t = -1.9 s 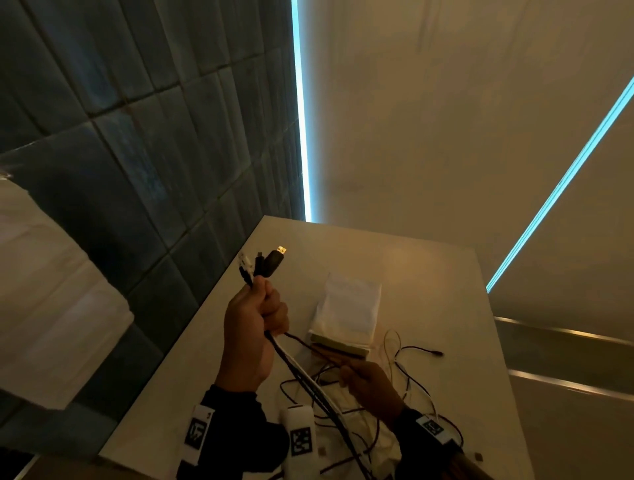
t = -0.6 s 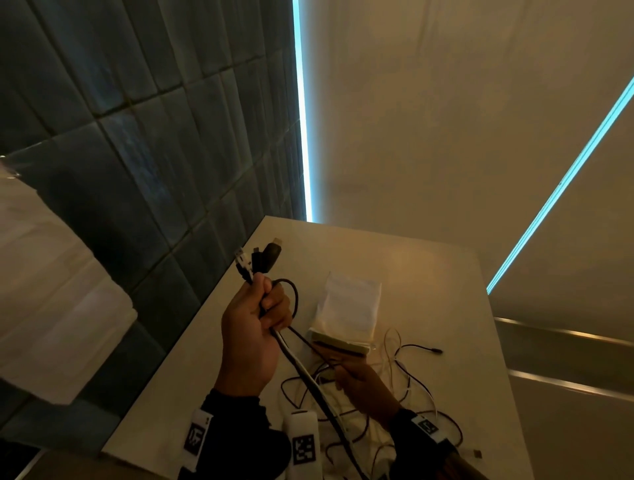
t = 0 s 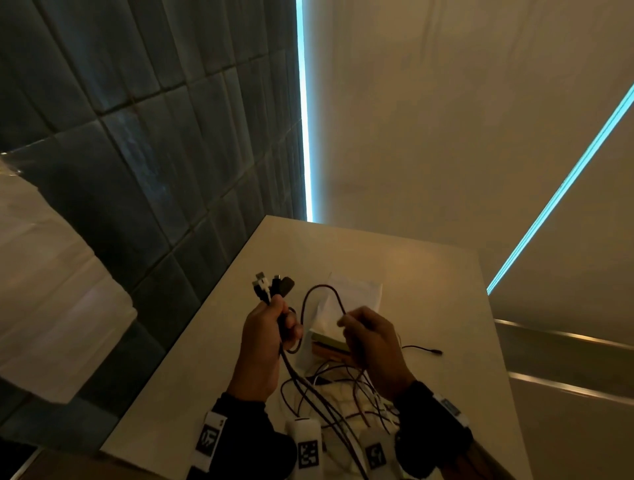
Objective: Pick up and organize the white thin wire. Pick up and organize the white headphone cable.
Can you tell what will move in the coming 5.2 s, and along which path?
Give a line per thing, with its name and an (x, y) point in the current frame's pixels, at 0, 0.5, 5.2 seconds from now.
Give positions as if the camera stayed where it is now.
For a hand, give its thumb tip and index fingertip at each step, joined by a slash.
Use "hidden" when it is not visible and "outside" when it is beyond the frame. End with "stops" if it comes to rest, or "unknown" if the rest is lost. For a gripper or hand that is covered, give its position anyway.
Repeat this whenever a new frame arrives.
bundle of black and white cables: (283, 351) (298, 342) (353, 332)
black cable: (322, 286) (314, 340) (411, 364)
left hand: (276, 296)/(284, 313) (281, 284)/(289, 301) (337, 254)/(344, 271)
right hand: (346, 323)/(343, 332) (322, 352)/(326, 373) outside/(475, 456)

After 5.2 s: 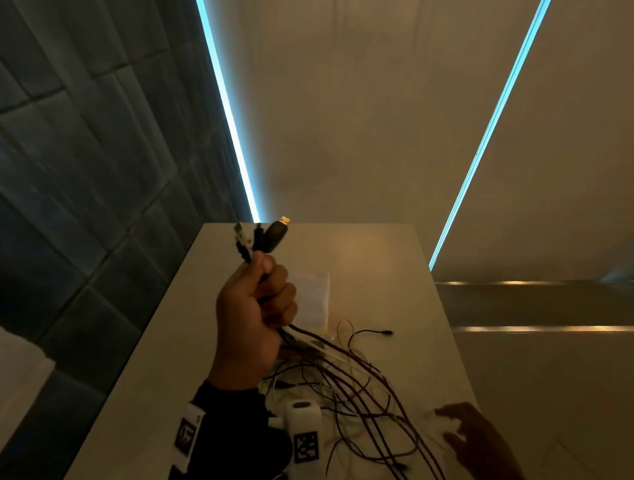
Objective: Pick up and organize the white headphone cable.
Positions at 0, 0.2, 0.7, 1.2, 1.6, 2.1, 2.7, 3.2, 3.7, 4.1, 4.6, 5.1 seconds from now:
bundle of black and white cables: (285, 335) (301, 338) (317, 360) (332, 359) (310, 349) (262, 352) (264, 350) (261, 347) (247, 362) (251, 367) (264, 363) (255, 370)
thin white cable: (401, 413) (407, 416) (388, 361) (348, 349) (318, 344) (293, 352) (286, 306) (295, 339) (294, 362) (294, 303) (289, 353) (288, 361)
black cable: (347, 353) (346, 357) (356, 372) hidden hidden hidden hidden hidden hidden hidden hidden hidden
left hand: (257, 257)/(266, 273) (280, 260)/(289, 278) (327, 291)/(331, 305) (340, 290)/(348, 309) (292, 277)/(310, 307) (236, 280)/(251, 305) (243, 286)/(270, 283) (235, 275)/(253, 299) (219, 288)/(235, 310) (234, 298)/(248, 316) (232, 291)/(246, 316) (227, 295)/(241, 320)
right hand: (444, 438)/(430, 417) (434, 425)/(428, 421) (397, 335)/(387, 330) (347, 319)/(340, 326) (327, 332)/(330, 353) (312, 354)/(309, 365) (299, 317)/(299, 335) (316, 340)/(321, 358) (317, 363)/(328, 384) (317, 311)/(312, 321) (302, 356)/(300, 366) (303, 364)/(304, 375)

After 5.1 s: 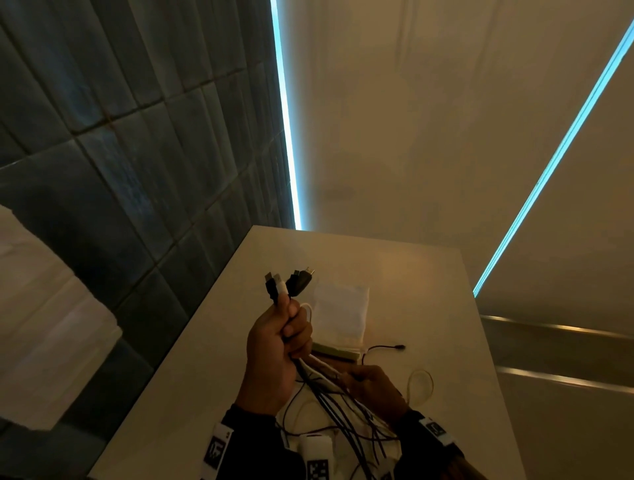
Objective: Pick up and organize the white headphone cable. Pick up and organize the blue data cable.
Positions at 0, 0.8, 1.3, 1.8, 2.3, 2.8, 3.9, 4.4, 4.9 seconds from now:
bundle of black and white cables: (300, 366) (312, 354) (305, 355) (300, 353) (333, 357) (368, 361) (409, 378) (353, 368) (306, 360)
thin white cable: (326, 365) (328, 336) (336, 357) (363, 364) (383, 368) (410, 374) hidden hidden hidden
left hand: (283, 293)/(293, 317) (296, 294)/(315, 311) (286, 287)/(297, 310) (283, 285)/(294, 308) unknown
right hand: (337, 372)/(337, 384) (342, 343)/(343, 354) (353, 366)/(356, 386) (426, 390)/(436, 415) unknown

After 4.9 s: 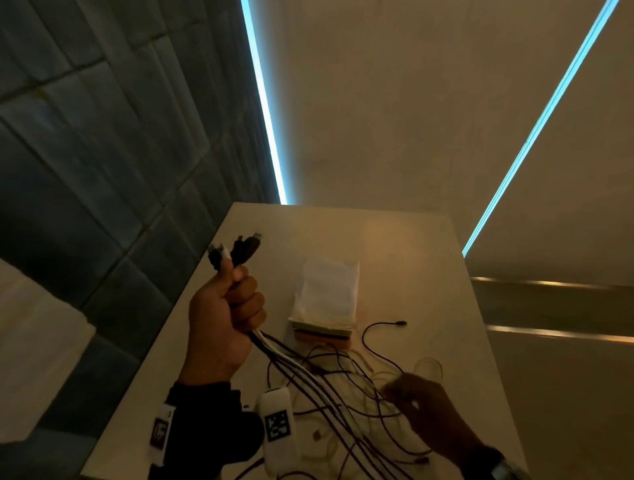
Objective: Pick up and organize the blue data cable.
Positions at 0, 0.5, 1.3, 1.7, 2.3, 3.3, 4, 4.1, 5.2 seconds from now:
bundle of black and white cables: (292, 352) (249, 346) (292, 347) (291, 346) (270, 357) (281, 355) (257, 362) (259, 368) (270, 356)
dark data cable: (322, 371) (316, 373) (308, 309) (305, 335) (315, 343) (311, 345) (306, 361) (298, 350) (300, 341)

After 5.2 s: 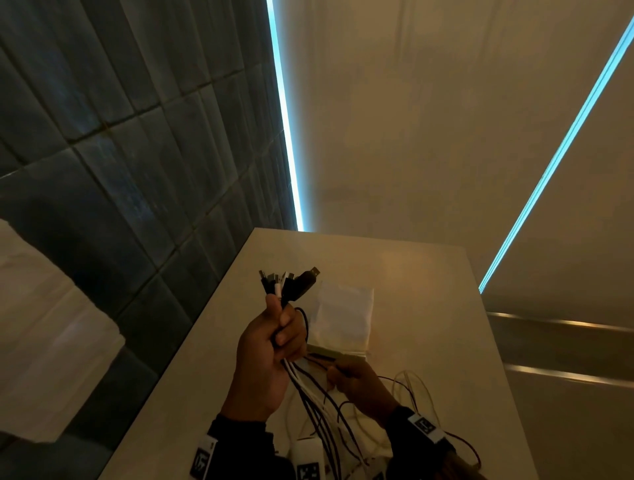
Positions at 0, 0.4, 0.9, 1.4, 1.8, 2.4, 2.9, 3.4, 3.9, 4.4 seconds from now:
bundle of black and white cables: (290, 370) (276, 370) (290, 365) (286, 368) (271, 368) (291, 368) (284, 366) (278, 368) (299, 373) (298, 363)
dark data cable: (317, 360) (314, 358) (303, 341) (310, 358) (301, 359) (310, 323) (315, 357) (323, 368) (314, 319) (334, 360)
left hand: (271, 295)/(286, 327) (262, 295)/(277, 323) (264, 298)/(284, 319) (268, 296)/(286, 323) (254, 299)/(270, 320) (271, 307)/(294, 319) (261, 302)/(276, 322) (255, 300)/(271, 322) (286, 312)/(304, 318) (280, 296)/(293, 322)
right hand: (328, 367)/(333, 387) (339, 366)/(336, 383) (309, 359)/(318, 380) (317, 356)/(326, 382) (333, 372)/(318, 382) (310, 347)/(311, 361) (327, 363)/(332, 382) (351, 377)/(356, 397) (336, 335)/(335, 345) (349, 367)/(351, 386)

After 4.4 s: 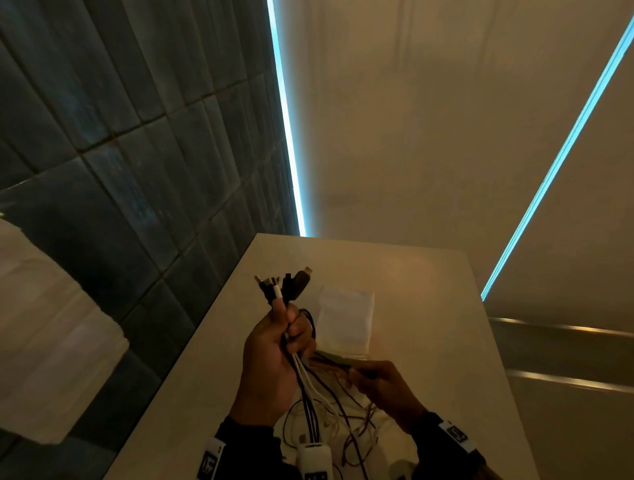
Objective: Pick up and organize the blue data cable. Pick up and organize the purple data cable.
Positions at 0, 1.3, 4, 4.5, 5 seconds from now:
bundle of black and white cables: (297, 364) (301, 364) hidden hidden (371, 384)
dark data cable: (333, 362) (324, 356) hidden hidden (457, 430)
right hand: (349, 370)/(351, 389) (337, 365)/(338, 380) unknown

